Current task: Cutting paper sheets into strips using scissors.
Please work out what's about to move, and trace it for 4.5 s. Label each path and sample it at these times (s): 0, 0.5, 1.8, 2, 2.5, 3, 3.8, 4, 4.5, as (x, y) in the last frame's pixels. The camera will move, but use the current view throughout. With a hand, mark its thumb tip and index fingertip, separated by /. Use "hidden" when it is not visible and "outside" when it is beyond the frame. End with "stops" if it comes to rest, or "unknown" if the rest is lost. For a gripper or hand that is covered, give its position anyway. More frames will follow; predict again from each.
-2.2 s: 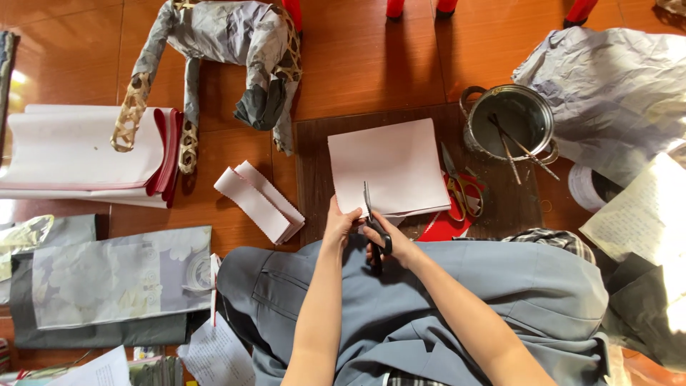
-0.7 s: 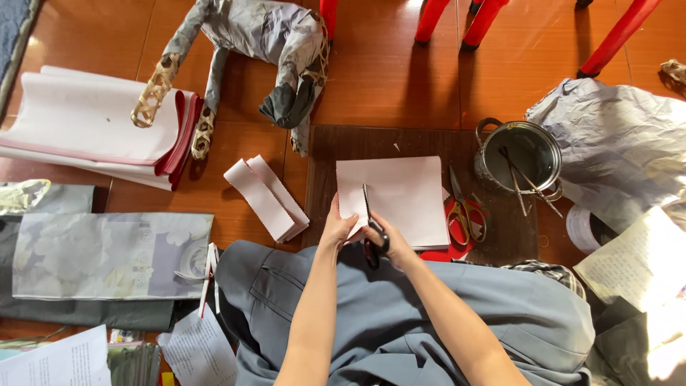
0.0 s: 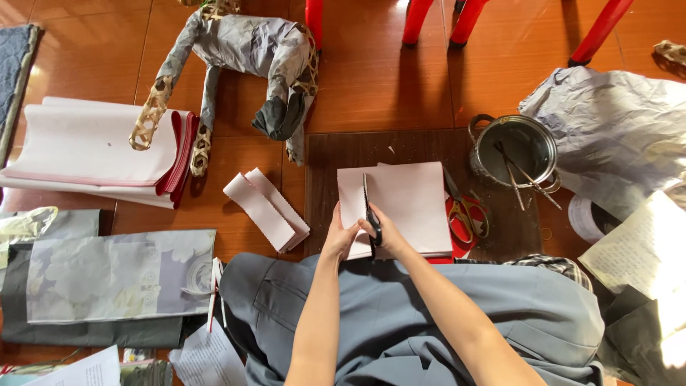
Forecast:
black-handled pinking shears: (371, 218) (369, 207) (408, 220) (410, 223) (413, 221) (404, 235) (377, 253) (376, 246) (374, 245)
stack of pale pink paper sheets: (394, 210) (403, 210) (406, 214) (406, 214) (407, 209) (365, 179) (369, 179) (377, 190) (378, 203)
pale pink paper strip bundle: hidden (353, 208) (261, 209) (260, 215) stops
left hand: (362, 227)/(341, 201) (360, 231)/(343, 201) (288, 213)/(270, 203) (365, 227)/(355, 216) (399, 240)/(391, 241) (356, 217)/(339, 200) (356, 219)/(332, 200) (361, 227)/(338, 205) (363, 227)/(338, 202)
right hand: (352, 215)/(365, 197) (349, 212)/(362, 191) (392, 226)/(408, 204) (393, 227)/(410, 205) (397, 224)/(413, 203) (391, 250)/(399, 218) (361, 257)/(368, 230) (362, 245)/(371, 224) (364, 244)/(372, 226)

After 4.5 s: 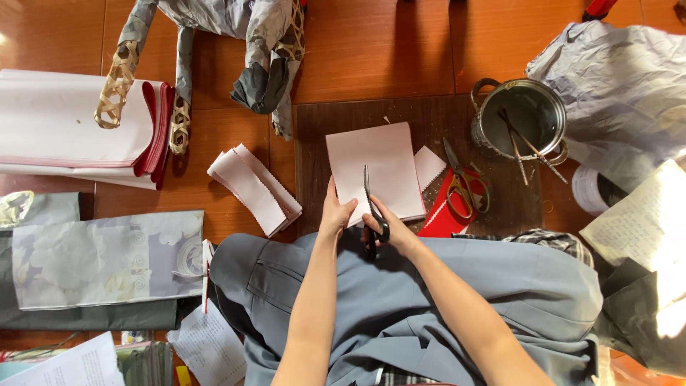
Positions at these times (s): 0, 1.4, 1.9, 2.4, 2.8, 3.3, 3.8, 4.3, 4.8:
black-handled pinking shears: (372, 217) (371, 186) (369, 172) (368, 164) (363, 171) (392, 180) (399, 182) stops
stack of pale pink paper sheets: (375, 173) (381, 179) (382, 177) (386, 178) stops
pale pink paper strip bundle: hidden hidden hidden (351, 180) (349, 178) (248, 179) (248, 185) stops
left hand: (360, 198)/(333, 172) (363, 204)/(340, 171) (367, 202)/(344, 171) (359, 201)/(339, 170) (350, 201)/(329, 174) (256, 189)/(221, 181) (375, 216)/(367, 207) (361, 213)/(354, 208) (368, 205)/(374, 193)
right hand: (361, 216)/(369, 196) (351, 184)/(366, 165) (349, 177)/(366, 158) (351, 163)/(365, 147) (344, 179)/(362, 153) (377, 191)/(391, 165) (386, 186)/(400, 163) (389, 184)/(406, 163) (390, 185)/(408, 163)

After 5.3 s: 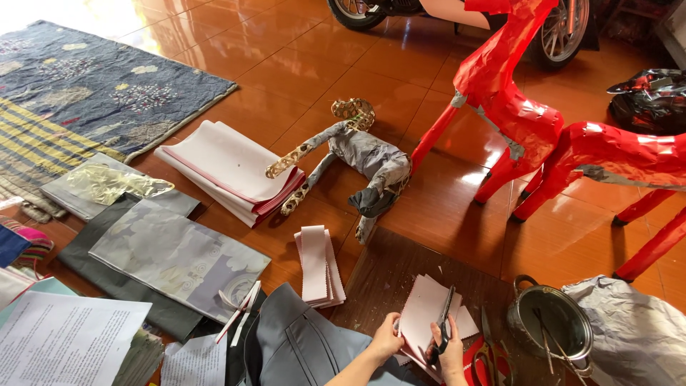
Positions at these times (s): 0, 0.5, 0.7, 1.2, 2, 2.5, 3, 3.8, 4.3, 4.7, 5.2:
black-handled pinking shears: (444, 327) (443, 326) (442, 327) (443, 328) (444, 327) (430, 329) (430, 331) (440, 340) (435, 369) (418, 366) (412, 352)
stack of pale pink paper sheets: (428, 322) (428, 323) (427, 324) (427, 322) (431, 320) (398, 291) (404, 288) (405, 285) (398, 276) (398, 275) (403, 283)
left hand: (397, 341)/(404, 319) (397, 349)/(410, 335) (389, 351)/(410, 342) (400, 331)/(393, 323) (408, 349)/(410, 311) (386, 319)/(382, 293) (397, 320)/(380, 296) (396, 316)/(377, 290) (396, 304)/(374, 287) (398, 302)/(374, 284) (398, 315)/(377, 292)
right hand: (432, 324)/(450, 314) (432, 323)/(451, 313) (432, 324)/(450, 314) (432, 324)/(451, 315) (434, 324)/(452, 316) (419, 329)/(420, 329) (416, 334)/(429, 322) (431, 336)/(436, 331) (426, 370)/(434, 345) (405, 371)/(415, 342) (400, 352)/(410, 329)

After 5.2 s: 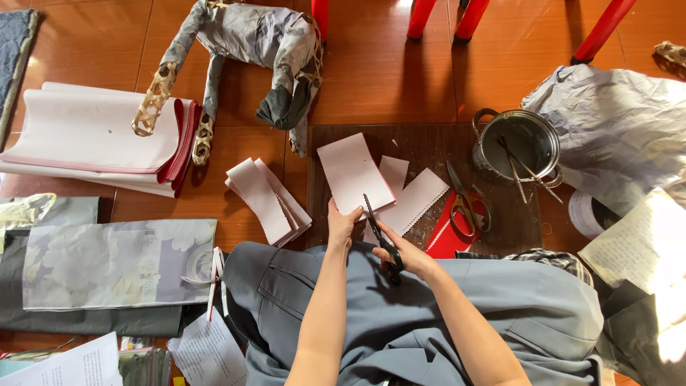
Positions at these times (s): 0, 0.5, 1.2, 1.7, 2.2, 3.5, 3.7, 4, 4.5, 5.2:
black-handled pinking shears: (383, 242) (383, 241) (381, 243) (381, 240) (383, 237) (381, 236) (378, 230) (375, 235) (369, 221) (367, 207)
stack of pale pink paper sheets: (355, 175) (358, 175) (356, 178) (362, 183) (365, 189) (366, 200) stops
right hand: (370, 250)/(375, 220) (370, 251)/(376, 222) (366, 251)/(371, 221) (365, 245)/(372, 219) (366, 241)/(374, 217) (366, 241)/(372, 218) (360, 234)/(369, 213) (355, 238)/(366, 213) (351, 220)/(363, 198) (351, 207)/(361, 187)

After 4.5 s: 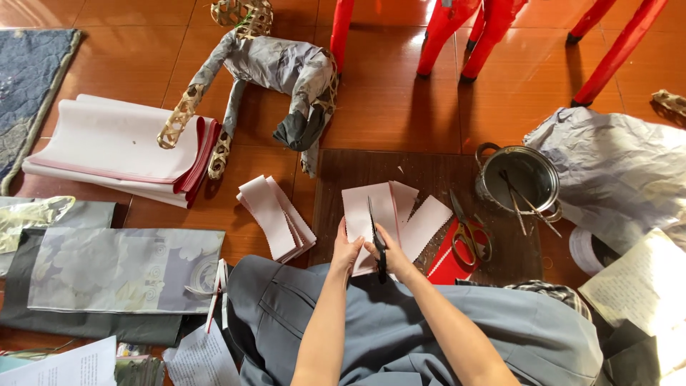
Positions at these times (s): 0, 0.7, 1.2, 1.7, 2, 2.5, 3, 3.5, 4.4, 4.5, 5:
black-handled pinking shears: (377, 242) (375, 231) (376, 220) (372, 219) (377, 213) (380, 215) (481, 231) (499, 239) stops
stack of pale pink paper sheets: (371, 225) (371, 224) (375, 226) (374, 226) (377, 229) (374, 229) (392, 229) (392, 229) (372, 215) (371, 215) (370, 208)
left hand: (365, 236)/(344, 215) (369, 235)/(348, 212) (366, 239)/(349, 215) (366, 237)/(351, 214) (364, 239)/(349, 216) (366, 239)/(346, 215) (389, 240)/(375, 213) (387, 239)/(372, 219) (376, 238)/(374, 232) (375, 237)/(374, 231) (371, 228)/(368, 225)
right hand: (359, 241)/(371, 221) (359, 228)/(370, 210) (359, 217)/(374, 202) (356, 221)/(371, 201) (362, 210)/(377, 197) (364, 220)/(378, 196) (476, 250)/(488, 223) (445, 244)/(444, 238) (386, 245)/(389, 220) (384, 246)/(386, 220) (386, 239)/(384, 210)

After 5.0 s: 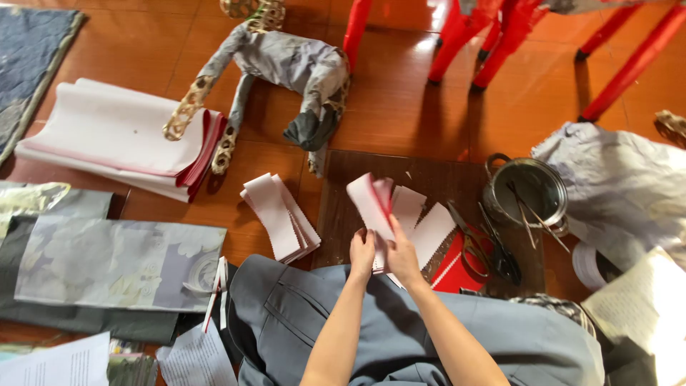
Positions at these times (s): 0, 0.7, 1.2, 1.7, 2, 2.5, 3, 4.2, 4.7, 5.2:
stack of pale pink paper sheets: (372, 209) (263, 201) (260, 206) hidden hidden hidden hidden hidden hidden hidden
pile of pale pink paper strips: (281, 219) (281, 219) (271, 215) (243, 218) (246, 220) (242, 221) (238, 221) (247, 216) stops
red and white zigzag-edged paper strip: hidden hidden hidden hidden hidden hidden hidden (286, 182) (387, 277) (403, 342)
left hand: (371, 229)/(368, 227) (273, 216)/(260, 205) (282, 222)/(280, 208) (293, 221)/(291, 213) (301, 233)/(299, 221) (266, 225)/(265, 217) (282, 229)/(280, 233) (291, 205)/(296, 206) (391, 335)/(391, 316) (377, 308)/(384, 300)
right hand: (387, 241)/(387, 212) (381, 249)/(380, 239) (386, 242)/(382, 239) (386, 241)/(381, 239) (387, 243)/(383, 241) (386, 242)/(382, 240) (384, 243)/(380, 241) (385, 239)/(379, 238) (402, 262)/(387, 261) (413, 355)/(398, 339)

